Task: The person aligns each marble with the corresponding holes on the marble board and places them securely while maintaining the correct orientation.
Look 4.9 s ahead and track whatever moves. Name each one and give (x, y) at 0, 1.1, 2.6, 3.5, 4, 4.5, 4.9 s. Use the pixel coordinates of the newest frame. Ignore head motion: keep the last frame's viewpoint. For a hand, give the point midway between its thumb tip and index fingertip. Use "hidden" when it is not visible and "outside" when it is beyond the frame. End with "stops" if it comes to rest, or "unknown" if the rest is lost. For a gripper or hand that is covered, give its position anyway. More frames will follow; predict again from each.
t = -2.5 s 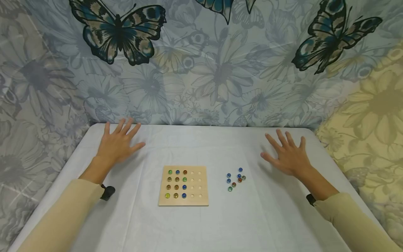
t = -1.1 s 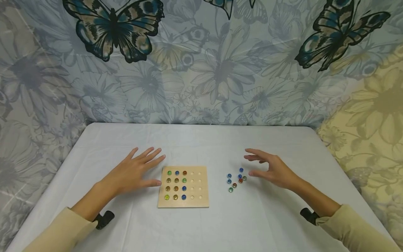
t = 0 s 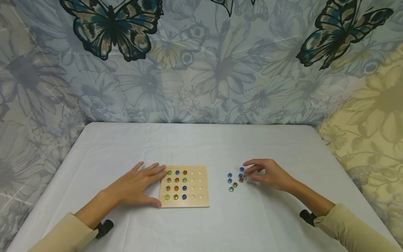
pale green glass marble: (245, 177) (245, 176) (216, 182) (202, 195) stops
right hand: (252, 173) (249, 174) (221, 180) (207, 194) (206, 191) (231, 168) (245, 164)

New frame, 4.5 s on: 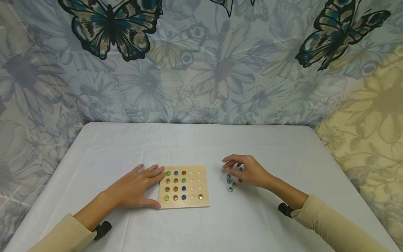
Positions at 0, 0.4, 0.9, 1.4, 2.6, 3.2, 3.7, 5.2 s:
dark blue glass marble: (241, 169) (241, 169) (240, 170) (240, 169) (216, 175) (201, 183) (200, 187) (200, 188)
right hand: (230, 169) (244, 164) (245, 167) (245, 167) (221, 173) (205, 183) (203, 186) (245, 172)

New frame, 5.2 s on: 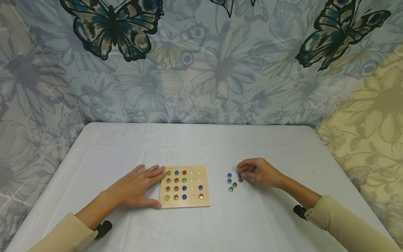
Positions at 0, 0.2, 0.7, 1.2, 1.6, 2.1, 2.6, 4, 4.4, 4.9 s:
dark blue glass marble: (240, 175) (240, 175) (239, 175) (239, 173) (230, 168) (214, 172) (200, 177) stops
right hand: (245, 172) (245, 174) (244, 174) (242, 173) (235, 168) (218, 171) (205, 177) (242, 174) (244, 179) (244, 179)

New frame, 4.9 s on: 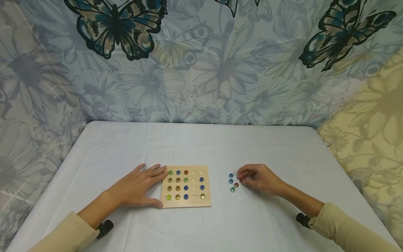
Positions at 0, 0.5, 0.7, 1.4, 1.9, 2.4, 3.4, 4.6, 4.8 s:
red-amber glass marble: (242, 181) (242, 180) (240, 178) (226, 169) (205, 169) (200, 171) stops
right hand: (246, 179) (246, 178) (245, 176) (229, 168) (209, 167) (203, 170) (230, 170) (236, 173) (235, 173)

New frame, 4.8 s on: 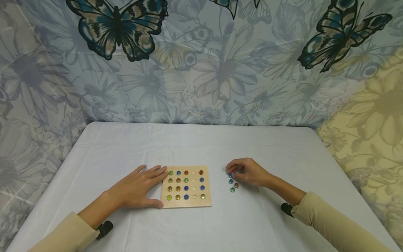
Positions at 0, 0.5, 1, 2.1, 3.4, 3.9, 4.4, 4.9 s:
light blue glass marble: (230, 175) (223, 175) (213, 177) (194, 196) stops
right hand: (235, 174) (228, 174) (216, 177) (197, 195) (233, 176) (234, 179) (234, 180) (229, 177)

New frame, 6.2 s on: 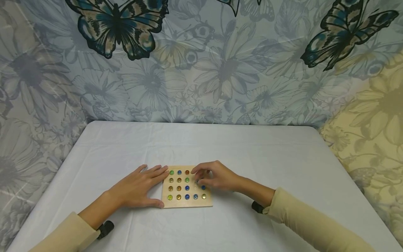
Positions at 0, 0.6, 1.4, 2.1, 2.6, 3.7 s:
right hand: (200, 180) (196, 186) (209, 176) (238, 177) (243, 183) (238, 179)

